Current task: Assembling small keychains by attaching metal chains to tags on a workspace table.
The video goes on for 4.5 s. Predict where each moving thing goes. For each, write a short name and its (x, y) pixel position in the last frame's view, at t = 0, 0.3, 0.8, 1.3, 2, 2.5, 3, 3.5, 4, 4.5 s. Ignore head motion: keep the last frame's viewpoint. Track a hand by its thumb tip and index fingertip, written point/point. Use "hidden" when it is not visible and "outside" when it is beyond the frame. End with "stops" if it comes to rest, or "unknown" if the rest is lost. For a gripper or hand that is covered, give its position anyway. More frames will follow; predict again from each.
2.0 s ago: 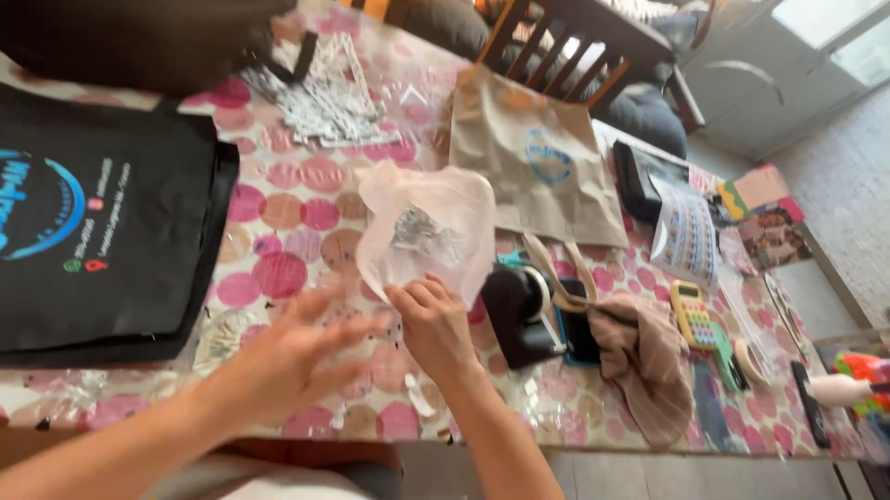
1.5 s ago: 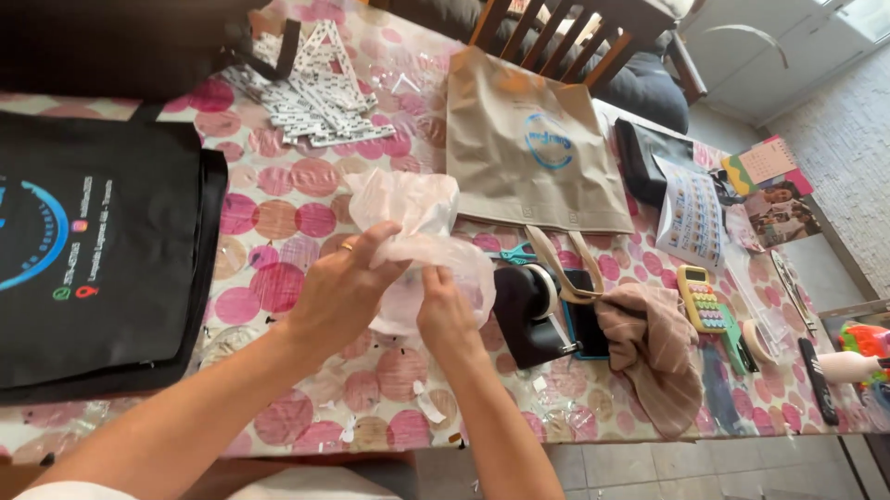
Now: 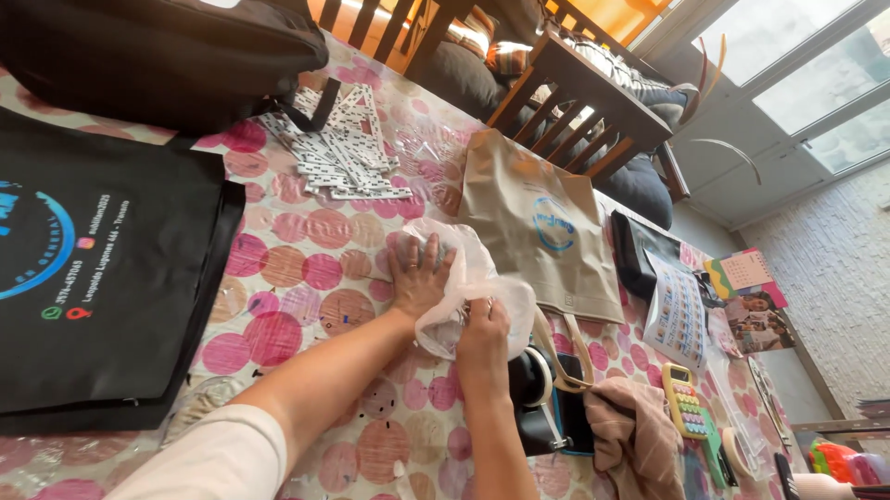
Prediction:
bunch of metal key rings: hidden (410, 360) (372, 371) stops
silver split key ring: hidden hidden hidden (386, 326) (378, 332) (379, 334) (380, 345) (367, 349) stops
left hand: (444, 273)/(455, 248) (452, 267)/(461, 229) (366, 244)/(375, 231) (379, 335)/(387, 325) (366, 335)/(373, 330) (372, 347)/(385, 336) (372, 357)/(376, 347) (359, 348)/(356, 350) (361, 351)/(348, 359) (364, 357)/(353, 363)
right hand: (472, 318)/(471, 307) (426, 384)/(405, 354) (407, 356)/(400, 351) (387, 334)/(394, 320) (377, 337)/(387, 337) (382, 345)/(388, 338) (388, 345)/(394, 338) (373, 362)/(370, 355) (370, 366)/(369, 359) (382, 360)/(379, 356)

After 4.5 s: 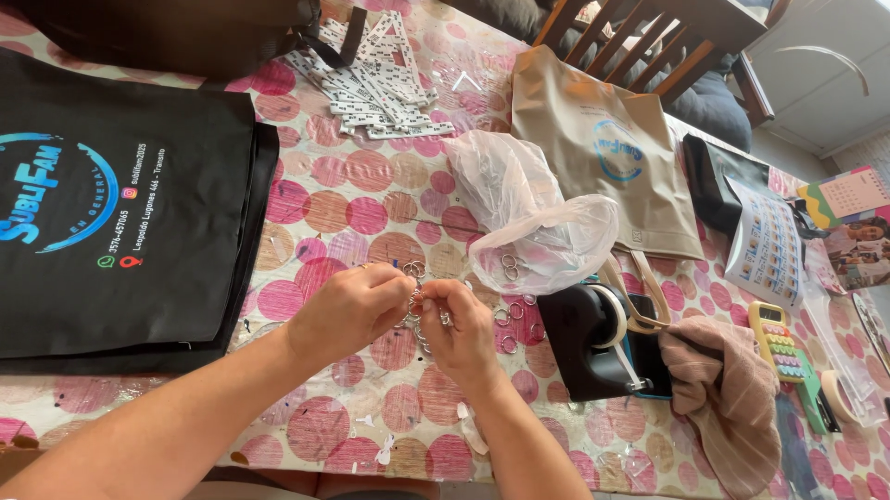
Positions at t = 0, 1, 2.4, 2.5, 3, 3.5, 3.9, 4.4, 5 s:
white printed ribbon tag: hidden (360, 106) hidden hidden hidden hidden (411, 282) (414, 287) (415, 290)
left hand: (409, 298)/(398, 304) (349, 119)/(356, 125) (402, 284)/(405, 286) (402, 287)/(405, 288) (404, 292)/(407, 294) (411, 294)/(412, 293) (411, 288)/(421, 281) (411, 292)/(421, 291) (418, 287)/(427, 290)
right hand: (429, 300)/(425, 296) (436, 292)/(435, 285) (431, 298)/(426, 294) (431, 298)/(426, 295) (427, 300)/(424, 294) (426, 299)/(424, 293) (435, 285)/(437, 277) (437, 288)/(435, 286) (433, 294)/(433, 288)

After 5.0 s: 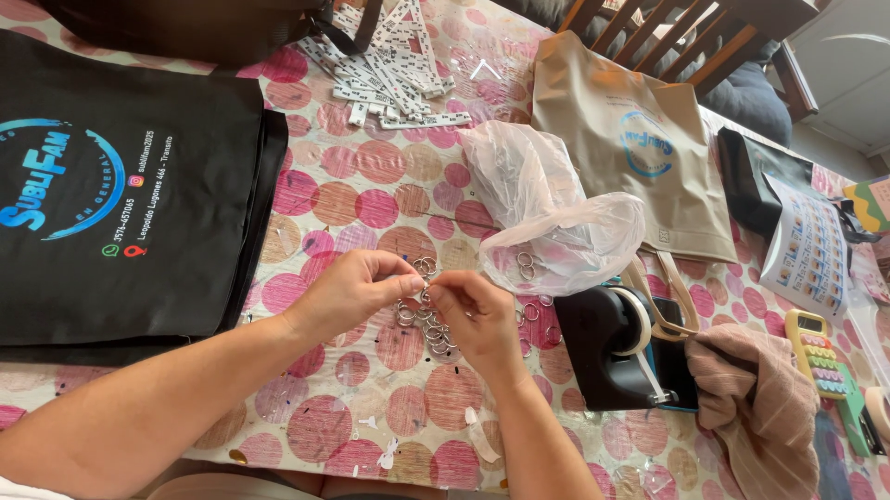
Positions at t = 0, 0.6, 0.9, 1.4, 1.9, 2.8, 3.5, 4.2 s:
right hand: (436, 288)/(436, 282) (443, 283)/(439, 278) (441, 285)/(438, 279) (445, 281)/(446, 265) (443, 283)/(448, 275) (444, 282)/(435, 266) (443, 284)/(449, 266) (446, 282)/(450, 275)

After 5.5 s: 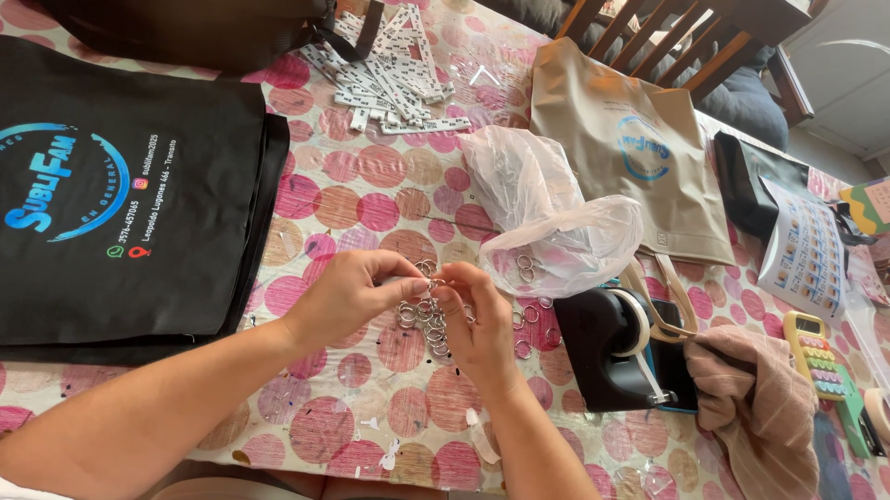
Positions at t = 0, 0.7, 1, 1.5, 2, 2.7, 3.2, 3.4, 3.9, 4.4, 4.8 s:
white printed ribbon tag: (419, 285) (414, 282) (409, 284) (409, 275) (353, 192) (345, 194) stops
silver split key ring: (435, 285) (432, 282) (437, 285) (447, 272) (397, 181) stops
white printed ribbon tag: hidden hidden hidden hidden hidden (348, 183) (379, 243) (380, 259) (385, 272) (385, 270) (393, 282)
silver split key ring: hidden hidden hidden hidden hidden hidden hidden (428, 256) (417, 273) stops
left hand: (421, 289)/(430, 287) (419, 279)/(428, 278) (424, 286)/(432, 281) (422, 287)/(427, 270) (303, 187)/(311, 180) (337, 167)/(367, 196) (396, 246)/(409, 241) (388, 264)/(408, 245) (405, 281)/(422, 258) (392, 276)/(413, 257) (400, 274)/(405, 269)
right hand: (444, 286)/(441, 272) (443, 289)/(440, 279) (450, 287)/(445, 277) (454, 272)/(450, 260) (406, 138)/(408, 140) (349, 180)/(352, 175) (426, 279)/(429, 267) (435, 264)/(432, 256) (413, 287)/(427, 271) (415, 280)/(425, 265) (422, 287)/(421, 277)

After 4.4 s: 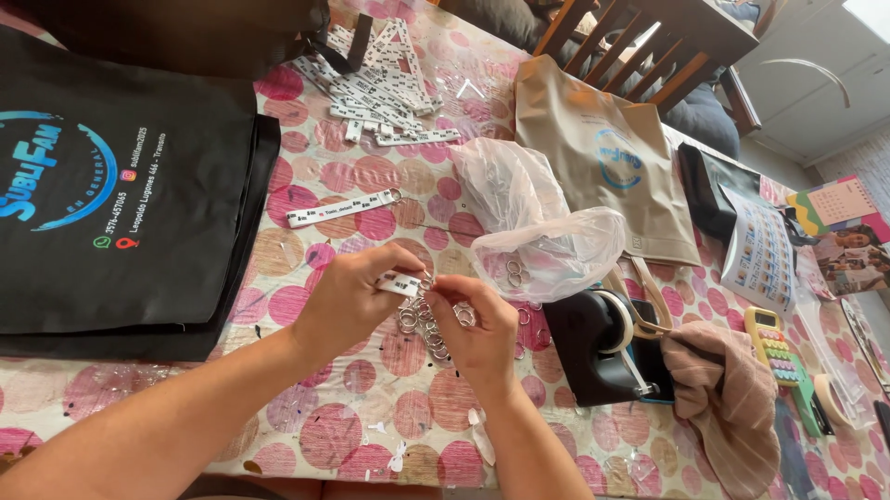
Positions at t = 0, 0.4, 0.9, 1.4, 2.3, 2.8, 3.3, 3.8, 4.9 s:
white printed ribbon tag: (399, 283) (405, 294) (412, 303) (406, 303) (382, 277) (409, 268) hidden hidden (401, 292)
left hand: (404, 288)/(426, 270) (411, 286)/(417, 281) (410, 292)/(417, 286) (409, 296)/(417, 282) (377, 276)/(382, 272) (412, 275)/(419, 269) (394, 276)/(396, 275) (400, 287)/(398, 293) (401, 297)/(405, 287)
right hand: (428, 292)/(438, 278) (433, 298)/(432, 288) (433, 303)/(431, 294) (445, 293)/(440, 290) (434, 294)/(430, 288) (431, 296)/(425, 290) (426, 299)/(422, 293) stops

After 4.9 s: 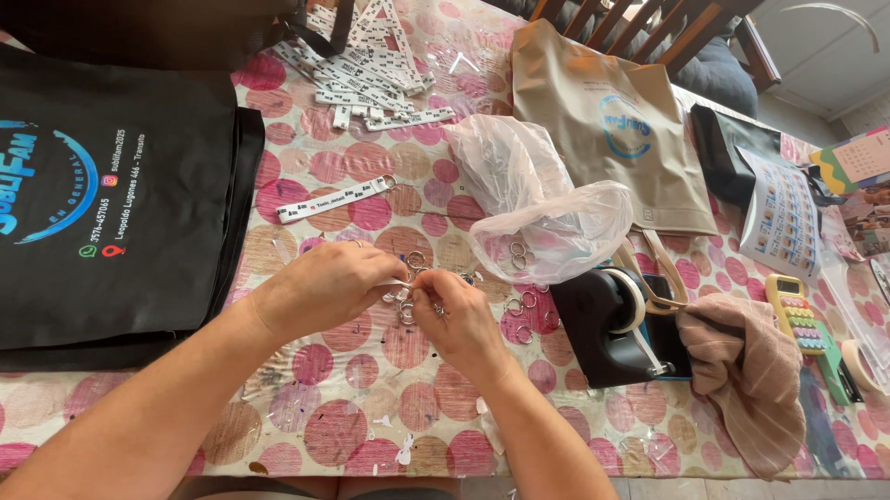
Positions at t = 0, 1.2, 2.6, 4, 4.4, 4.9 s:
white printed ribbon tag: (394, 283) (395, 265) (403, 276) stops
silver split key ring: (413, 285) (423, 270) (427, 276) stops
left hand: (394, 288)/(397, 278) (406, 274)/(417, 267) (415, 282)/(424, 284) (416, 278)/(423, 285) (419, 285)/(427, 287) (427, 285)/(434, 285)
right hand: (420, 291)/(417, 287) (428, 279)/(431, 270) (439, 277)/(433, 271) (432, 284)/(431, 283) (434, 284)/(432, 270) (435, 282)/(439, 279)

